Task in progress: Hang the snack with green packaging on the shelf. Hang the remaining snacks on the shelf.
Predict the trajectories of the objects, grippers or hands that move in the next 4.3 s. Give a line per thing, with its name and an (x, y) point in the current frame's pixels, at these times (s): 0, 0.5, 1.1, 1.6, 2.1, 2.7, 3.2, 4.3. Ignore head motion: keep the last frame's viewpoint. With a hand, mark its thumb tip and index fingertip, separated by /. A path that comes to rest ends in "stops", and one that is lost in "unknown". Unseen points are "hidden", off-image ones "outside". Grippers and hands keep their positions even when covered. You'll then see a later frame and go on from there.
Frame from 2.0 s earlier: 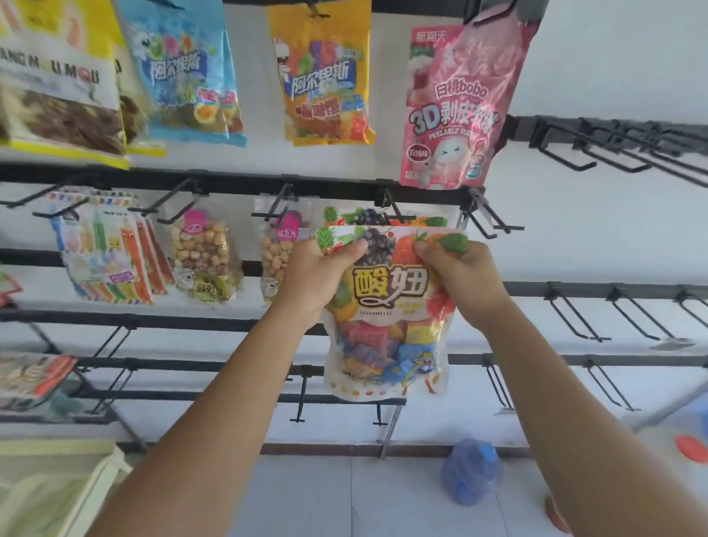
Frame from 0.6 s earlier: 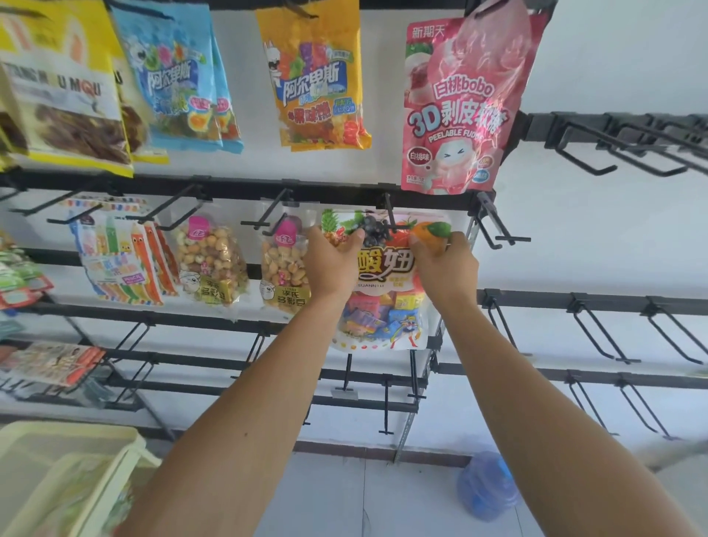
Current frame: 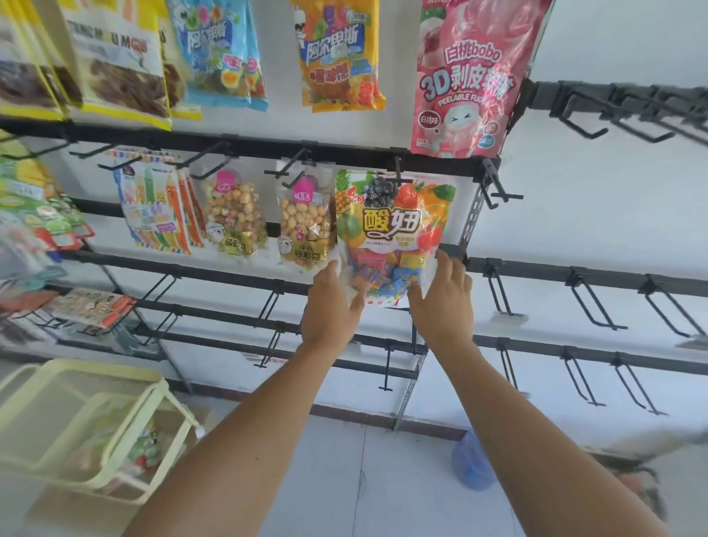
green gummy pouch: (135, 448) (135, 448) (135, 448) (135, 448) (135, 448) (135, 448) (126, 440) (92, 462)
left hand: (363, 290)/(335, 262) (141, 469)/(129, 425) outside outside outside (72, 490)/(77, 471) (65, 489)/(70, 471) (56, 473)/(65, 471)
right hand: (415, 284)/(439, 254) (191, 463)/(216, 410) outside outside outside/(6, 536) (85, 486)/(111, 461) (83, 484)/(120, 455) (67, 504)/(70, 486)

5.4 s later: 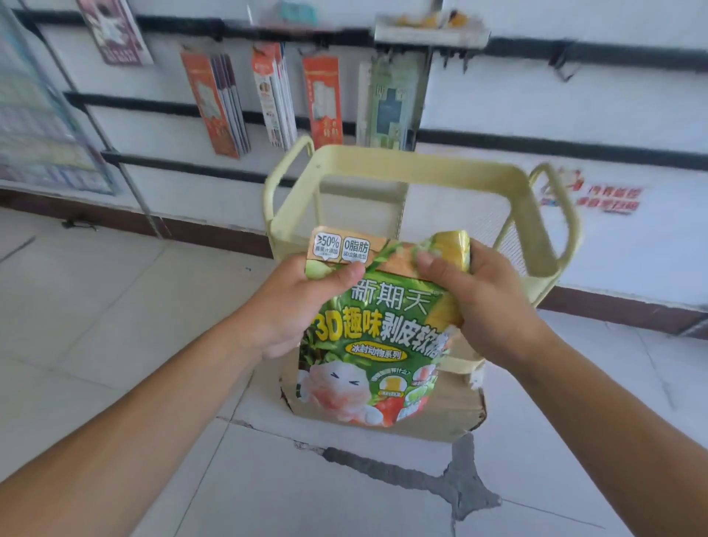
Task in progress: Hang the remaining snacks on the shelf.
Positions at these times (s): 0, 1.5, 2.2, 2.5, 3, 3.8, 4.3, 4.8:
green gummy pouch: (376, 329) outside outside outside outside outside outside outside

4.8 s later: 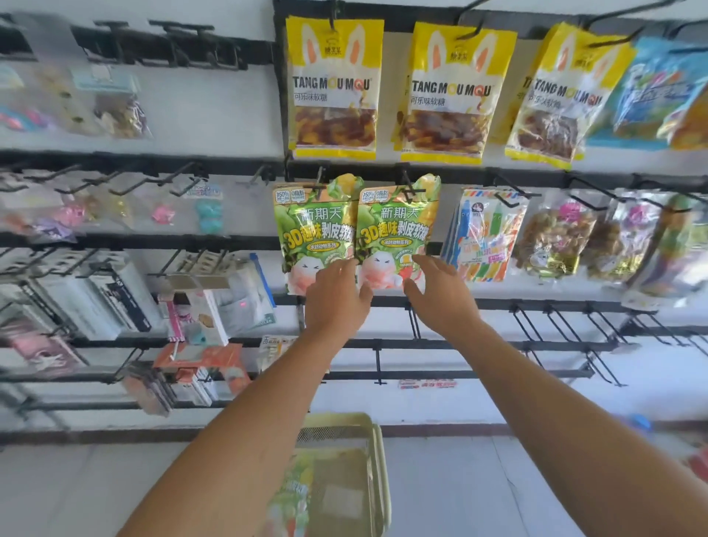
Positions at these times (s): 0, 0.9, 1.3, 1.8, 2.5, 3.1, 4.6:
green gummy pouch: (290, 498) (290, 498) (290, 498) (290, 498) (298, 485) (306, 504) outside
left hand: (366, 282)/(353, 262) outside outside outside outside outside/(258, 536) outside
right hand: (406, 279)/(414, 255) outside outside outside (281, 528)/(295, 526) outside outside

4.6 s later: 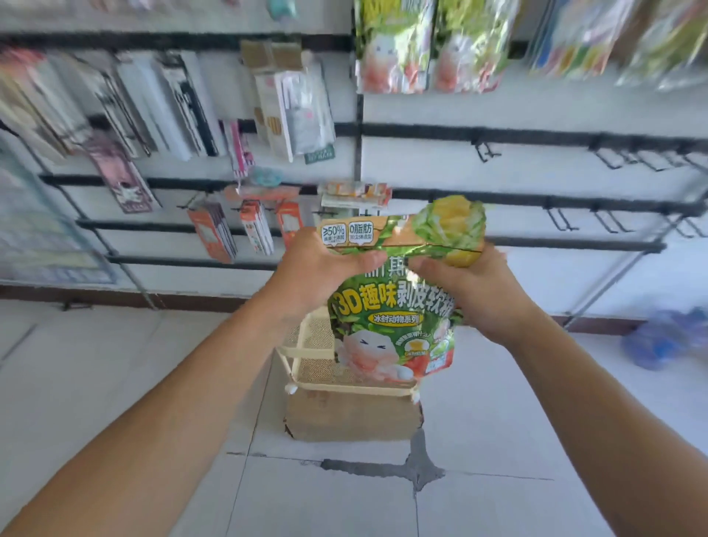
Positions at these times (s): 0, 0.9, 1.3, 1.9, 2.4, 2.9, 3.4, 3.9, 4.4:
green gummy pouch: (395, 299) (676, 7) outside (511, 6) outside outside outside outside outside
left hand: (396, 258)/(355, 263) outside outside outside outside outside outside outside (468, 1)/outside
right hand: (412, 263)/(408, 252) outside outside outside outside outside outside outside outside

